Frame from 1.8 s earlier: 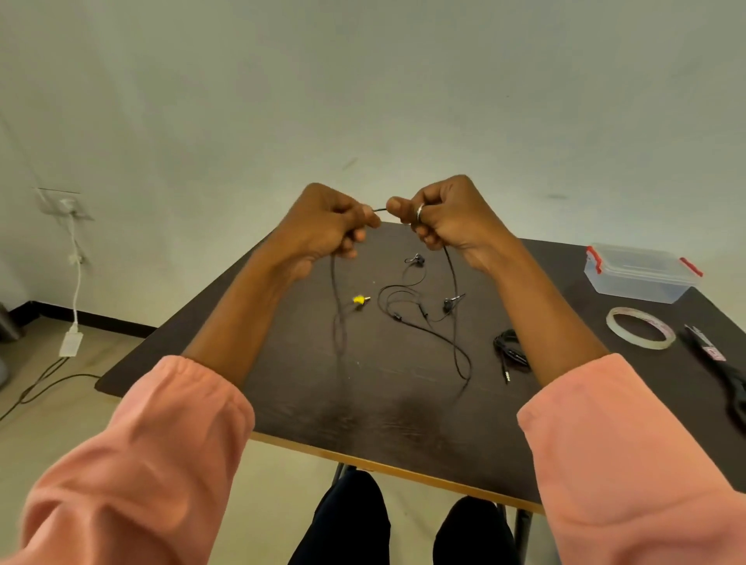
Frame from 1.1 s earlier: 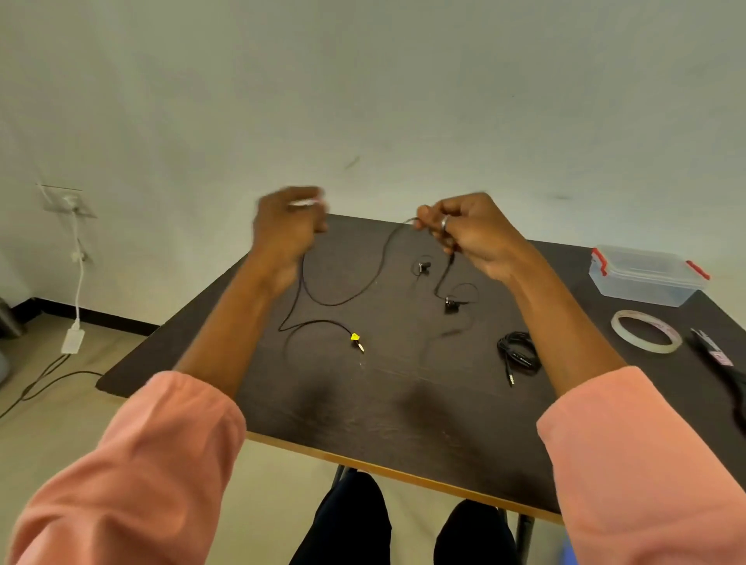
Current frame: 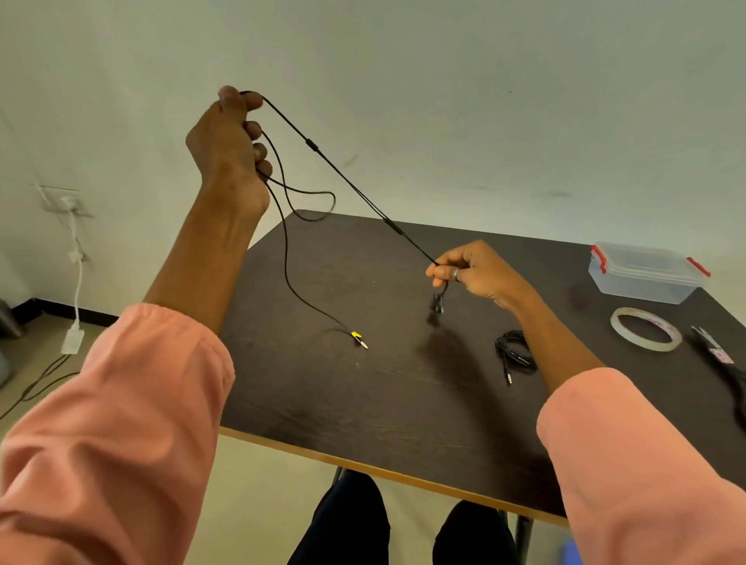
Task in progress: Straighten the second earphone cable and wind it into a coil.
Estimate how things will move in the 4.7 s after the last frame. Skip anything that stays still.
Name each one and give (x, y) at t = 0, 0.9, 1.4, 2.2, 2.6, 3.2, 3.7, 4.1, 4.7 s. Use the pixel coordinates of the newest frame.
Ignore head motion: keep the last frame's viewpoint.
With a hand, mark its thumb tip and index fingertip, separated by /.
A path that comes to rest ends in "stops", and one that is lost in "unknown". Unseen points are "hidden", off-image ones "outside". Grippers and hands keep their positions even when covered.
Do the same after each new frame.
black earphones with yellow-tagged plug: (344, 192) (396, 231) (411, 218) (420, 267) (420, 280) (405, 302) (422, 300) (415, 305) (400, 298)
left hand: (230, 94)/(264, 103) (381, 154)/(394, 175) (347, 197)/(345, 224) (356, 217)/(361, 233) (352, 238)/(346, 250) (375, 223)/(375, 239) (342, 232)/(349, 250) (375, 239)/(384, 260) (363, 263)/(378, 252)
right hand: (436, 273)/(429, 273) (398, 182)/(391, 173) (512, 211)/(497, 211) (449, 211)/(438, 216) (492, 211)/(477, 211) (391, 236)/(381, 247) (478, 243)/(468, 254) (389, 249)/(378, 257) (410, 273)/(399, 274)

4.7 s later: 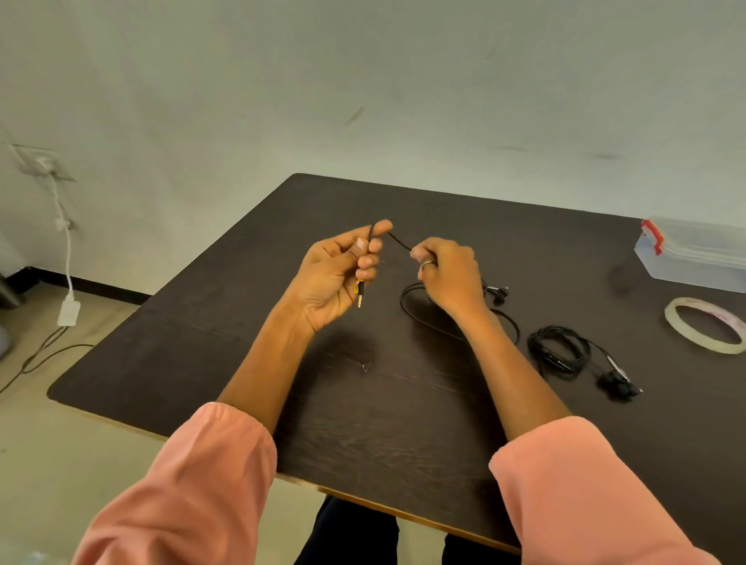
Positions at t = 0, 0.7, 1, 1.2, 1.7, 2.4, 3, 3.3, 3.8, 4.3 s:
black earphones with yellow-tagged plug: (414, 287) (392, 289) (395, 294) (411, 306) (440, 301) (419, 295) (406, 302) (422, 307) (407, 291) (365, 277)
left hand: (370, 245)/(389, 231) (363, 271)/(360, 231) (362, 270)/(356, 236) (377, 291)/(380, 251) (406, 321)/(431, 281) (397, 292)/(414, 251) (375, 282)/(372, 242) (399, 302)/(419, 274) (401, 300)/(421, 271) (359, 259)/(357, 229)
right hand: (427, 255)/(412, 255) (374, 297)/(379, 301) (374, 305)/(378, 307) (381, 290)/(381, 292) (419, 241)/(422, 240) (414, 256)/(401, 253) (390, 276)/(389, 282) (401, 264)/(410, 266) (414, 252)/(412, 256) (374, 299)/(367, 300)

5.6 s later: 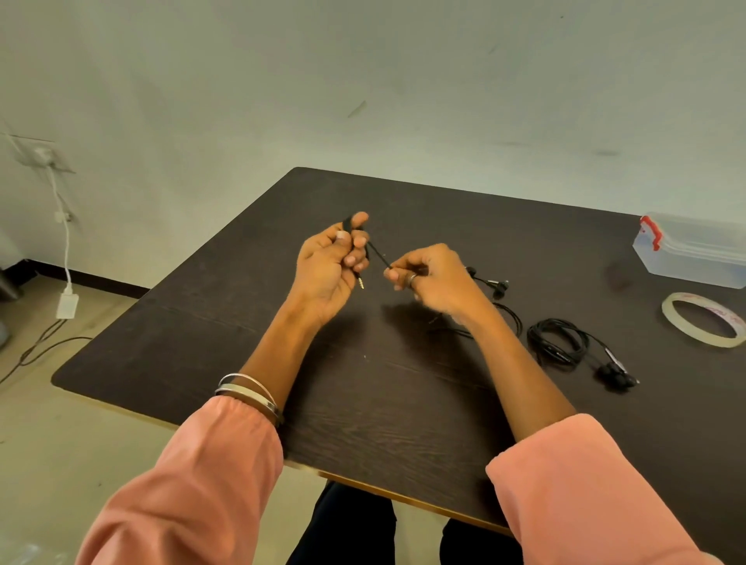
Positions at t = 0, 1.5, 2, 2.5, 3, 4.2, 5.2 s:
black earphones with yellow-tagged plug: (371, 248) (365, 254) (372, 268) (408, 264) (400, 270) (357, 256) (410, 281)
left hand: (348, 233)/(368, 221) (357, 236)/(377, 223) (368, 260)/(388, 254) (399, 274)/(418, 267) (393, 255)/(416, 268) (352, 239)/(359, 222) (402, 268)/(419, 283)
right hand: (390, 272)/(387, 275) (385, 283)/(376, 285) (384, 288)/(381, 279) (423, 236)/(414, 233) (420, 236)/(410, 240) (368, 294)/(377, 293) (394, 243)/(408, 271)

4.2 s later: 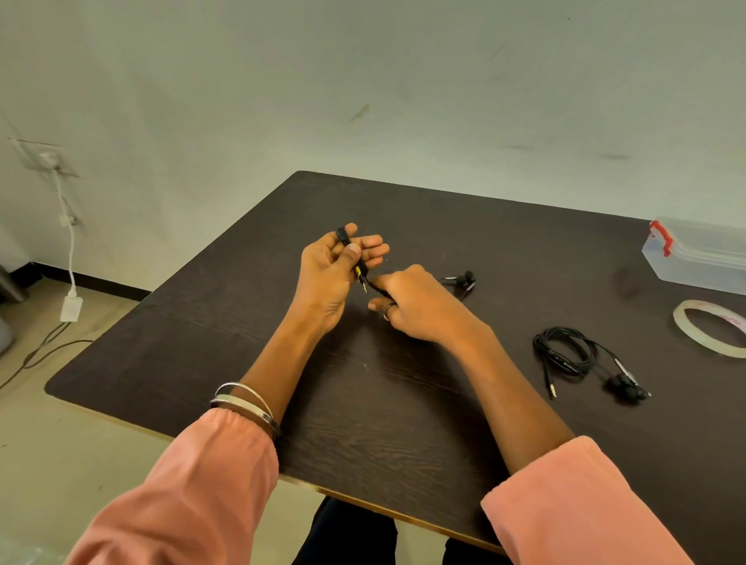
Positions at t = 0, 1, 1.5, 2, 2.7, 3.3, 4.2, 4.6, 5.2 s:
black earphones with yellow-tagged plug: (358, 262) (412, 288) (400, 276) (384, 267) (379, 255) (377, 262) (382, 273) stops
left hand: (353, 245)/(360, 228) (404, 275)/(422, 290) (381, 242)/(404, 269) (357, 230)/(384, 240) (366, 236)/(382, 249) (360, 239)/(377, 253) (371, 248)/(384, 256) (375, 248)/(377, 252) (376, 245)/(376, 252)
right hand: (369, 301)/(379, 300) (395, 249)/(410, 278) (417, 240)/(405, 255) (389, 257)/(378, 269) (392, 263)/(380, 252) (392, 269)/(380, 262) (395, 284)/(379, 289) (386, 274)/(388, 275) (409, 259)/(413, 260)

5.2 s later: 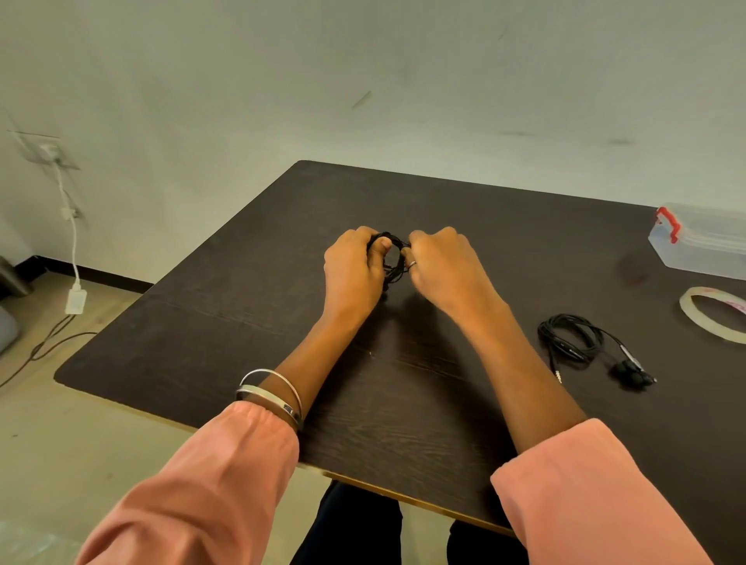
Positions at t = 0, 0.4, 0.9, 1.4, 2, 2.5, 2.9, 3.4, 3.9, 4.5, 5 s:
black earphones with yellow-tagged plug: (390, 259) (392, 257) (393, 259) (400, 253) (399, 258) (392, 257) (392, 263) (418, 265) (428, 275) (445, 321) (446, 321)
left hand: (380, 233)/(379, 240) (383, 237)/(384, 241) (382, 241)/(384, 247) (390, 244)/(385, 253) (380, 236)/(373, 247) (371, 234)/(371, 250) (380, 237)/(390, 258) (406, 258)/(419, 259) (412, 261)/(419, 276) (436, 292)/(437, 272) (435, 302)/(437, 284)
right hand: (414, 247)/(417, 248) (417, 241)/(411, 249) (412, 238)/(408, 245) (426, 233)/(417, 239) (421, 231)/(413, 229) (415, 243)/(406, 247) (391, 266)/(388, 243) (430, 244)/(420, 220) (436, 260)/(433, 245) (447, 295)/(451, 283) (479, 315)/(467, 291)

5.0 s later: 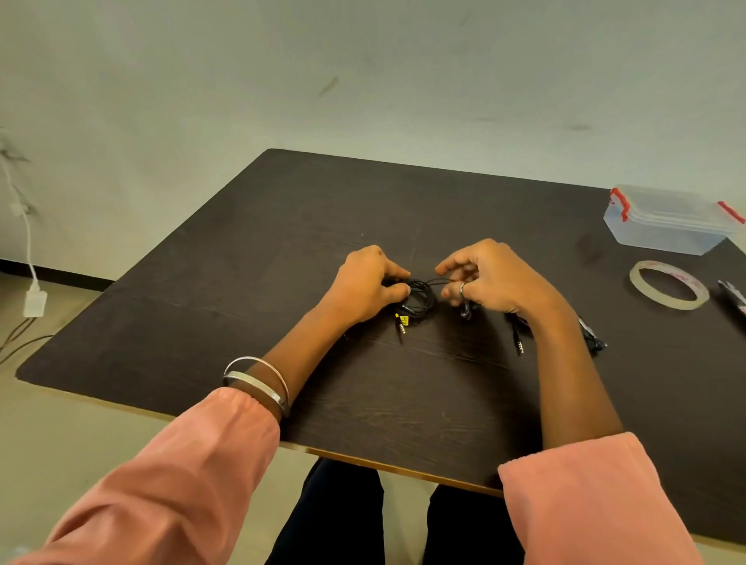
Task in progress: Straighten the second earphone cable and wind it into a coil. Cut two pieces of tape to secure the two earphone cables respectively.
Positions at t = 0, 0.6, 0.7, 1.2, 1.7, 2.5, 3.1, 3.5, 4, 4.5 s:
black earphones with yellow-tagged plug: (417, 301) (408, 276) (409, 270) (424, 257) (415, 262) (421, 301) (417, 309) stops
roll of clear tape: (669, 284) (669, 284) (669, 284) (669, 284) (669, 284) (669, 284) (669, 284) (669, 284) (669, 284) (636, 272)
left hand: (407, 284)/(408, 267) (402, 256)/(404, 242) (405, 249)/(410, 233) (417, 241)/(429, 221) (406, 233)/(401, 248) (401, 309)/(410, 306) (372, 289)/(402, 286) (398, 237)/(418, 235) (573, 255)/(583, 248) (549, 255)/(557, 253)
right hand: (448, 294)/(437, 272) (417, 288)/(413, 238) (414, 270)/(416, 229) (437, 241)/(434, 197) (418, 265)/(411, 219) (438, 316)/(423, 305) (444, 318)/(425, 279) (499, 263)/(497, 241) (704, 281)/(704, 272) (627, 283)/(625, 281)

